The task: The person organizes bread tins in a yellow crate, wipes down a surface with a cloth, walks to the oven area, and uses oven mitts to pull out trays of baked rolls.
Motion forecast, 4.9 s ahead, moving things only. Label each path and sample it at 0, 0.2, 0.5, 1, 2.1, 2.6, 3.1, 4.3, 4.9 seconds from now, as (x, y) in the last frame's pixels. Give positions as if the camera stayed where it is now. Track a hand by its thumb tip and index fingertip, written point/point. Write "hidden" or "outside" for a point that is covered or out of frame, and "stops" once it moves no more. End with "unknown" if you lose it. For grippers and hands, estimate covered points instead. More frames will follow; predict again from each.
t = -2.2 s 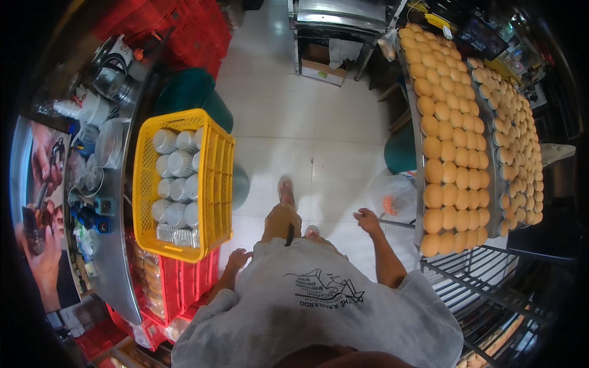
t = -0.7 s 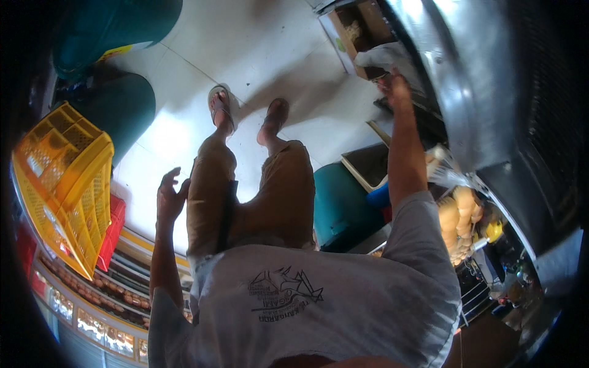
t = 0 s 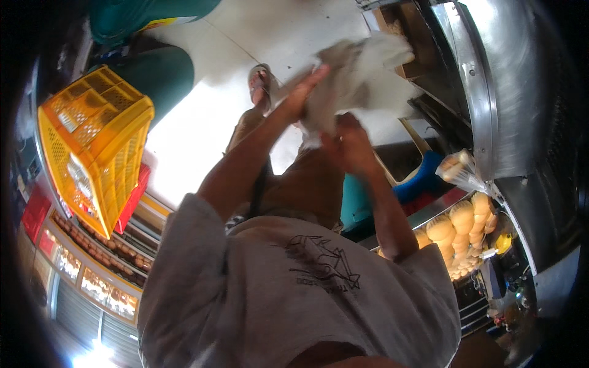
white cleaning cloth: (354, 74) (348, 97) (476, 148) hidden (508, 329) hidden (547, 169) (429, 327) outside
left hand: (321, 71)/(325, 73) (339, 72)/(356, 79) (473, 131)/(464, 82) unknown
right hand: (323, 131)/(326, 124) (318, 146)/(332, 116) (568, 141)/outside unknown

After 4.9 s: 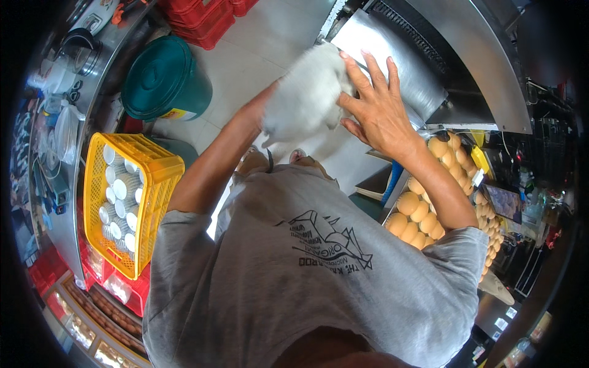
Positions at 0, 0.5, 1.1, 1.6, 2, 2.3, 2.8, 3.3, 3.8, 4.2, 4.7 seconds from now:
white cleaning cloth: (306, 94) (315, 104) (303, 78) (334, 106) (358, 88) (373, 80) (344, 74) (381, 61) (367, 62) (368, 69) hidden
left hand: (315, 79)/(330, 68) (314, 90)/(327, 78) (297, 66)/(309, 54) (339, 85)/(350, 90) (356, 85)/(360, 76) (370, 96)/(375, 73) (357, 121)/(364, 114) (280, 112)/(270, 91) (233, 108)/(231, 94) (266, 41)/(271, 33) (255, 31)/(255, 30)
right hand: (349, 118)/(336, 97) (346, 124)/(339, 103) (342, 121)/(338, 86) (373, 69)/(346, 97) (377, 80)/(362, 74) (382, 74)/(366, 68) (353, 80)/(352, 82) (373, 70)/(384, 56) (363, 69)/(378, 71) (364, 69)/(379, 77) (353, 115)/(363, 120)

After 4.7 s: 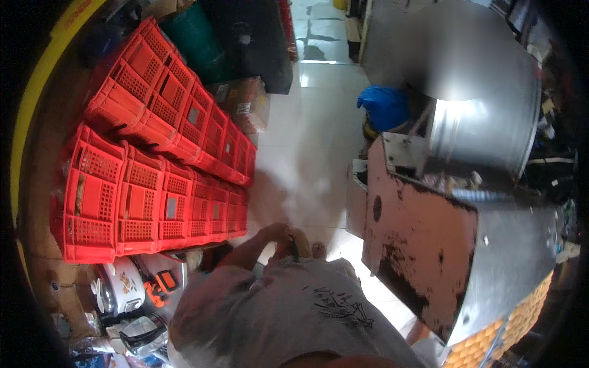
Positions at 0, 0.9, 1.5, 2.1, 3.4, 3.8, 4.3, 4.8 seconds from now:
left hand: (292, 239)/(288, 230) (277, 94)/(274, 93) (289, 61)/(286, 64) (303, 26)/(301, 28) outside outside outside outside
right hand: (415, 275)/(424, 271) (354, 163)/(358, 164) (342, 42)/(345, 47) (353, 41)/(355, 45) outside outside outside outside

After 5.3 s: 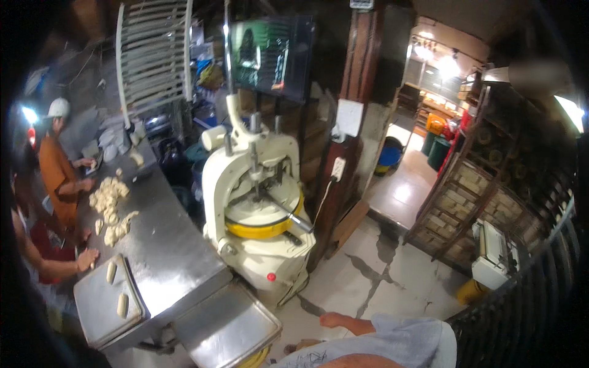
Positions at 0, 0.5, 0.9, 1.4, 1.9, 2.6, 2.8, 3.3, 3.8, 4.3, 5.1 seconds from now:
left hand: (257, 338)/(256, 338) outside outside unknown
right hand: (318, 325)/(322, 325) (306, 327)/(308, 327) outside/(263, 366) outside unknown

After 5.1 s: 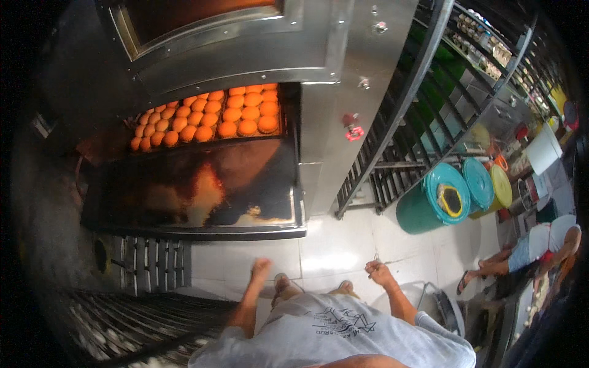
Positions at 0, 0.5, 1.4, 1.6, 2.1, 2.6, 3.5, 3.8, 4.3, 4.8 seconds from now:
round black pot holder with yellow trim: (449, 200) (449, 200) (453, 202) (454, 202) (444, 223) (411, 258) (361, 248) (392, 104) (399, 45) (311, 111)
gray-brown oven mitt: hidden (451, 196) (455, 188) (462, 186) (486, 192) (435, 277) (329, 321) (288, 325) (275, 341) (269, 330)
left hand: (269, 261)/(268, 262) (357, 250)/(353, 244) (438, 198)/(431, 193) (446, 194)/(440, 195) (472, 204)/(470, 206) (385, 264)/(377, 261) (305, 315)/(309, 309) (264, 315)/(268, 310) (264, 328)/(268, 324) (256, 323)/(259, 317)
right hand: (365, 268)/(367, 266) (403, 266)/(403, 267) (444, 211)/(450, 202) (447, 212)/(449, 206) (467, 211)/(455, 206) (400, 254)/(393, 242) (354, 246)/(346, 235) (398, 73)/(398, 50) (397, 18)/outside (327, 134)/(317, 95)

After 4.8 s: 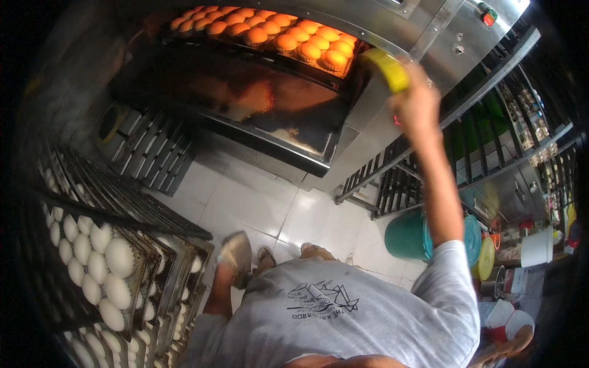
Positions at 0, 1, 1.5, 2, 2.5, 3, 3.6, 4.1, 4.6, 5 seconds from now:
round black pot holder with yellow trim: (387, 74) (319, 133) (319, 133) (318, 142) (341, 140) (324, 114) (311, 136) (319, 163) (339, 240) (362, 296)
gray-brown oven mitt: (236, 258) (259, 215) (249, 217) (235, 91) (279, 57) (283, 53) (228, 107) (201, 118) (180, 221) (196, 287)
metal tray of baked rolls: (316, 46) (316, 46) (316, 46) (316, 46) (310, 42) (312, 44) (295, 63) (295, 77) (288, 154) (309, 223)
left hand: (220, 251)/(225, 247) (249, 197)/(247, 204) (254, 203)/(248, 194) (247, 92)/(236, 86) (279, 63)/(273, 61) (276, 57)/(272, 57) (240, 92)/(237, 87) (212, 96)/(203, 90) (191, 202)/(181, 190) (218, 273)/(211, 258)
right hand: (391, 95)/(399, 63) (267, 206)/(261, 199) (275, 207)/(280, 165) (299, 149)/(304, 123) (338, 132)/(339, 133) (348, 99)/(335, 97) (344, 115)/(332, 111) (329, 147)/(326, 141) (348, 228)/(342, 214) (370, 293)/(365, 278)

